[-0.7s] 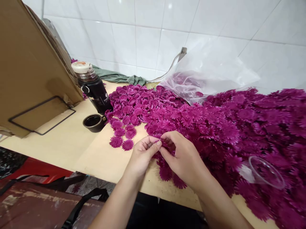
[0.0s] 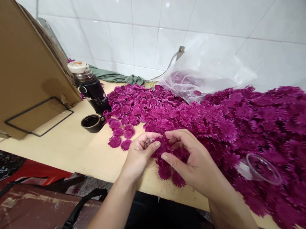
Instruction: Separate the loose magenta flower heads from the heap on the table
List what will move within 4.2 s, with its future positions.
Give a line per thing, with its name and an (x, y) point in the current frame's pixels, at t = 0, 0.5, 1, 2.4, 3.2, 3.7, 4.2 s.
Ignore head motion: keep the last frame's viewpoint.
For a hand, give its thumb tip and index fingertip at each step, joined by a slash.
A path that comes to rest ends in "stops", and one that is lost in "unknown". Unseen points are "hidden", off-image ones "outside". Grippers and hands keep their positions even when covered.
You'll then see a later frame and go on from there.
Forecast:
magenta flower head: (162, 144) (163, 141) (161, 136) (150, 140) (152, 137) (155, 138) (154, 139)
left hand: (165, 143)/(161, 137) (165, 135)/(158, 137) (165, 136)/(163, 132) (158, 140)/(157, 140) (159, 135)/(152, 147) (161, 140)/(156, 150) (156, 140)/(156, 141)
right hand: (165, 152)/(165, 138) (163, 145)/(164, 135) (164, 141)/(161, 141) (180, 126)/(177, 124) (156, 143)/(155, 138) (169, 128)/(168, 134) (167, 130)/(166, 125)

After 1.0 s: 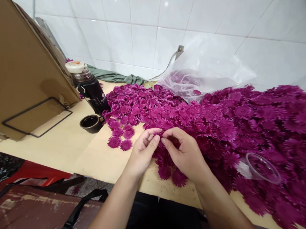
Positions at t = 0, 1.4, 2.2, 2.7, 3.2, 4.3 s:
magenta flower head: (160, 135) (149, 140) (151, 137) stops
left hand: (164, 136)/(162, 131) (156, 140)/(156, 140) (158, 135)/(152, 147) (160, 140)/(155, 150) (155, 140)/(155, 141) (150, 139)/(147, 148)
right hand: (163, 140)/(160, 141) (179, 126)/(176, 124) (155, 143)/(154, 138) (168, 128)/(166, 134) (166, 129)/(165, 124) (188, 116)/(190, 116)

